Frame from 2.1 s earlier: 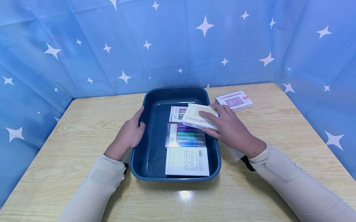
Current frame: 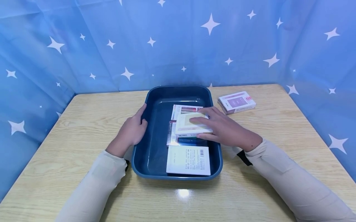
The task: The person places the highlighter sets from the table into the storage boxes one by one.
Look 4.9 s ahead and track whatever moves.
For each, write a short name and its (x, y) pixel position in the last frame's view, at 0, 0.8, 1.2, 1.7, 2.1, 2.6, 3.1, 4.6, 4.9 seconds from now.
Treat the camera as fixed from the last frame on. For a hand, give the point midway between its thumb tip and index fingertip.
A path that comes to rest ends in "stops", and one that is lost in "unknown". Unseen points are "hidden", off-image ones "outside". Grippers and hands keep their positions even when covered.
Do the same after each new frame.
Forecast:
pale yellow highlighter box: (194, 125) (192, 127) (192, 129) (193, 131) stops

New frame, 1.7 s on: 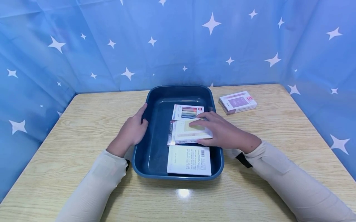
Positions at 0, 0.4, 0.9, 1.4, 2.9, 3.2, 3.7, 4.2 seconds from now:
right hand: (198, 134) (199, 134) (199, 135) (199, 136) (199, 134) (203, 126) (214, 111) (223, 107)

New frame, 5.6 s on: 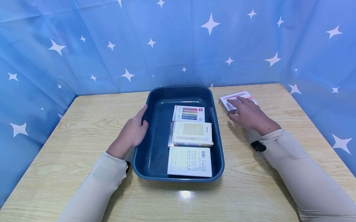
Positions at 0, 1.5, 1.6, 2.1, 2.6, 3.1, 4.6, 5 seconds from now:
purple and white highlighter box: (236, 101) (236, 102) (236, 102) (236, 103) (236, 105) (236, 106) (235, 109) (234, 110)

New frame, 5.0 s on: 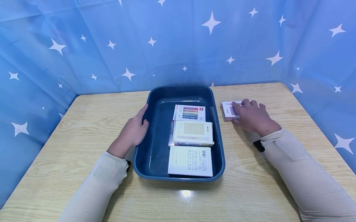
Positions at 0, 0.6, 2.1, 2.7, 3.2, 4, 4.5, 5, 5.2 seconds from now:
purple and white highlighter box: (235, 110) (235, 110) (233, 113) (231, 114) (230, 113) (229, 108) (230, 105) (230, 102) (230, 101)
right hand: (238, 112) (237, 112) (235, 114) (233, 115) (232, 113) (231, 107) (231, 103) (233, 100) (233, 99)

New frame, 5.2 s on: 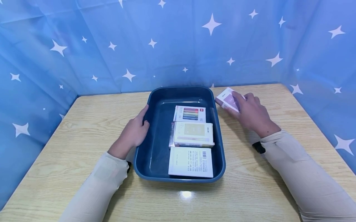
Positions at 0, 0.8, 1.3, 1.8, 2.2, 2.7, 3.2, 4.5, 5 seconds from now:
purple and white highlighter box: (230, 102) (227, 100) (225, 100) (224, 100) (223, 101) (222, 101) (221, 101) (220, 101) (214, 100)
right hand: (234, 100) (232, 97) (231, 100) (229, 101) (228, 102) (227, 102) (227, 104) (226, 104) (220, 104)

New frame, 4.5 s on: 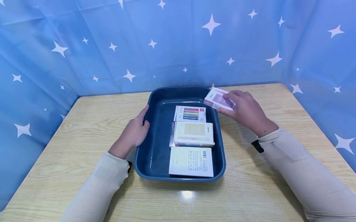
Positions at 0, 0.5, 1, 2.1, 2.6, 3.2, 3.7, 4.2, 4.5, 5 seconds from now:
purple and white highlighter box: (220, 101) (214, 100) (211, 100) (203, 101) (203, 100) (200, 102) (200, 103) stops
right hand: (226, 104) (221, 103) (217, 104) (209, 105) (209, 102) (207, 104) (207, 105) (207, 104) (206, 105) (204, 107)

